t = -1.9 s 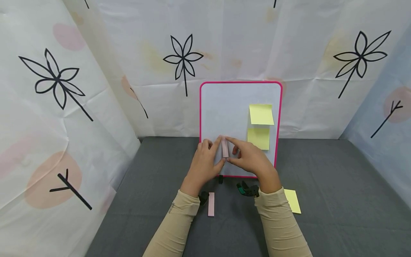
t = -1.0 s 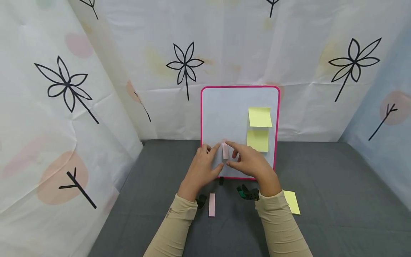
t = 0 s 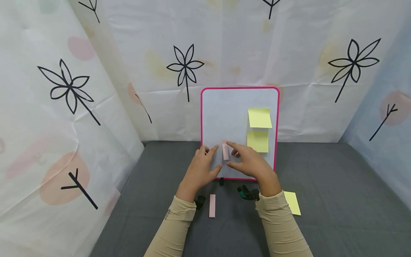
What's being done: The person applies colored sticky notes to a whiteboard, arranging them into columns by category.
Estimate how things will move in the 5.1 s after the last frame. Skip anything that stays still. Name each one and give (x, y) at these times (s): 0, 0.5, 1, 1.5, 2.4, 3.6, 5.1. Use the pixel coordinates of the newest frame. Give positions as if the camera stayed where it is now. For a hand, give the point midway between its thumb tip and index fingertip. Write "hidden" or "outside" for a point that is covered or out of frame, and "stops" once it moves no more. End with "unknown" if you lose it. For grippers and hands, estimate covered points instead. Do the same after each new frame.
left hand: (219, 157) (218, 157) (218, 157) (217, 157) (215, 161) (209, 186) (208, 202)
right hand: (226, 154) (226, 154) (225, 153) (224, 154) (224, 160) (221, 185) (215, 202)

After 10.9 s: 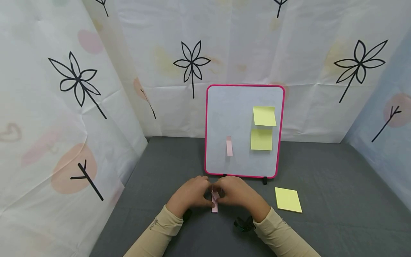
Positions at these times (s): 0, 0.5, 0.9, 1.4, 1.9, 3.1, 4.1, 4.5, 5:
narrow pink sticky note: (215, 195) (215, 192) (215, 191) (216, 190) (218, 190) (220, 188) (221, 187) stops
right hand: (214, 199) (214, 194) (217, 191) (217, 189) (220, 187) (222, 186) (224, 184) stops

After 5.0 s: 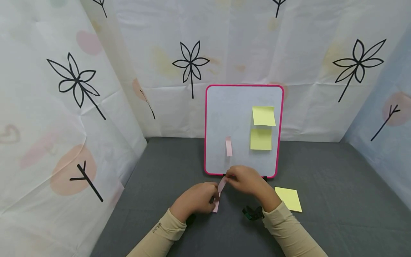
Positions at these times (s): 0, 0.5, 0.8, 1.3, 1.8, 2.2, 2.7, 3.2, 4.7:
narrow pink sticky note: (222, 184) (223, 183) (225, 179) (225, 178) (225, 167) (227, 152) (232, 126) (236, 109) (231, 109)
right hand: (225, 182) (227, 180) (228, 179) (229, 178) (230, 169) (234, 154) (240, 128) (244, 110) (235, 113)

